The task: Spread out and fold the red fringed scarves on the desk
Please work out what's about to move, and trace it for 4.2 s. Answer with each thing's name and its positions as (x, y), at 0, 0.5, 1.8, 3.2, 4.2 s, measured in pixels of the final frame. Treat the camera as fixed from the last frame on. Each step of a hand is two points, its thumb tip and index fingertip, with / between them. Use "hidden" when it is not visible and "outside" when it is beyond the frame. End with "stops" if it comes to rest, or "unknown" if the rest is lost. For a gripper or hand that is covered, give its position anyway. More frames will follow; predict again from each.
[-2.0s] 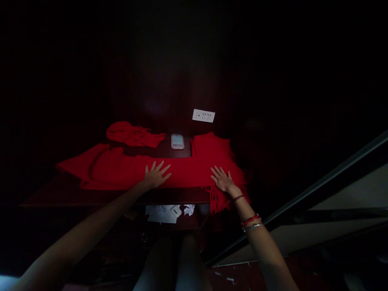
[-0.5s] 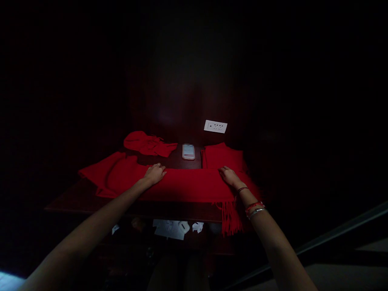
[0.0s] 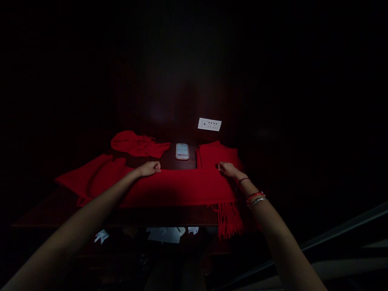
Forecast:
left hand: (160, 170)/(158, 171) (160, 168)/(158, 169) (169, 186)/(173, 176) (168, 185)/(170, 175) (167, 194)/(169, 182)
right hand: (219, 168)/(218, 169) (221, 168)/(220, 168) (205, 183)/(208, 173) (208, 179)/(210, 170) (174, 199)/(178, 186)

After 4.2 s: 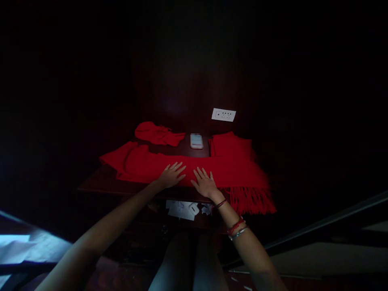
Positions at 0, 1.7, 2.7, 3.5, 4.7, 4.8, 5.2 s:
right hand: (191, 180)/(194, 170) (183, 177)/(185, 168) (183, 177)/(185, 168) (193, 183)/(193, 173) (230, 186)/(226, 181) (230, 186)/(226, 182) (235, 186)/(233, 185)

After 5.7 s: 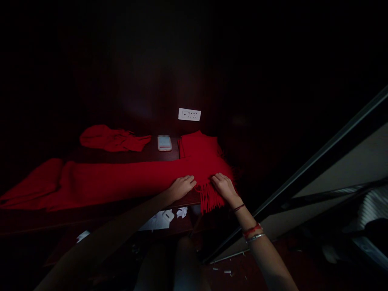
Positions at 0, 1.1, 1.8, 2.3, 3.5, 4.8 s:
long red fringed scarf: (135, 179) (137, 176) (137, 176) (137, 177) (141, 176) (174, 172)
left hand: (191, 185)/(194, 184) (156, 186)/(159, 186) (139, 192)/(142, 191) (119, 195)/(123, 191) (168, 160)/(171, 160) (150, 172)/(147, 157)
right hand: (214, 180)/(212, 180) (183, 188)/(181, 187) (169, 190)/(165, 186) (168, 188)/(166, 187) (178, 184)/(174, 178) (181, 186)/(176, 175)

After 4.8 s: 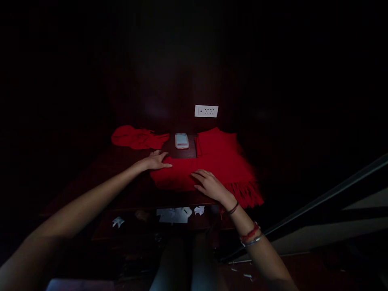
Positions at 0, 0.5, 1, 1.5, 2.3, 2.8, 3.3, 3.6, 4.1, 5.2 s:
long red fringed scarf: (191, 171) (189, 171) (188, 171) (184, 172) (184, 174) stops
left hand: (168, 169)/(166, 155) (160, 175)/(163, 159) (142, 174)/(138, 162) (116, 167)/(120, 148) (118, 188)/(135, 173) (104, 201)/(123, 191) (127, 171)/(129, 162) (144, 176)/(143, 167) (152, 175)/(151, 165) (143, 173)/(142, 168)
right hand: (198, 185)/(193, 174) (190, 189)/(187, 181) (188, 188)/(186, 180) (194, 184)/(192, 178) (192, 184)/(186, 177) (193, 188)/(188, 181) (181, 185)/(180, 174) (172, 182)/(173, 171) unknown

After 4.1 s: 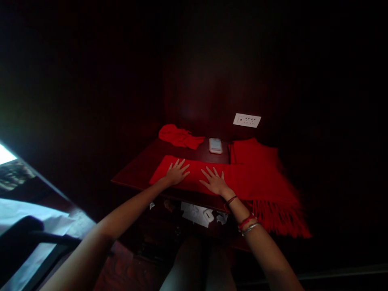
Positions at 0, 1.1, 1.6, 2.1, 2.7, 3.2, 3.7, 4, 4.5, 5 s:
long red fringed scarf: (216, 178) (215, 179) (216, 179) (215, 179) (215, 178) (215, 177) (214, 177) (214, 178) (212, 178) (195, 175)
left hand: (187, 171)/(187, 162) (180, 168)/(179, 163) (174, 163)/(172, 159) unknown

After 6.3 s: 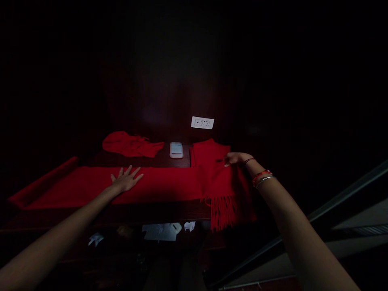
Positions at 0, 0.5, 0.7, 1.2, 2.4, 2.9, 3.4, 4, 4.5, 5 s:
left hand: (142, 175)/(138, 167) (143, 172)/(141, 165) (144, 172)/(144, 166) (127, 174)/(126, 166) (122, 168)/(123, 169) (122, 164)/(124, 165) (127, 173)/(131, 166) (115, 186)/(118, 175) (129, 183)/(133, 172) (137, 181)/(141, 171)
right hand: (227, 166)/(223, 164) (224, 158)/(224, 156) (190, 164)/(187, 157) (159, 177)/(164, 169) (159, 174)/(160, 167) (169, 166)/(168, 167) (144, 178)/(145, 169) (130, 193)/(135, 181) (163, 185)/(167, 174) (195, 174)/(198, 166)

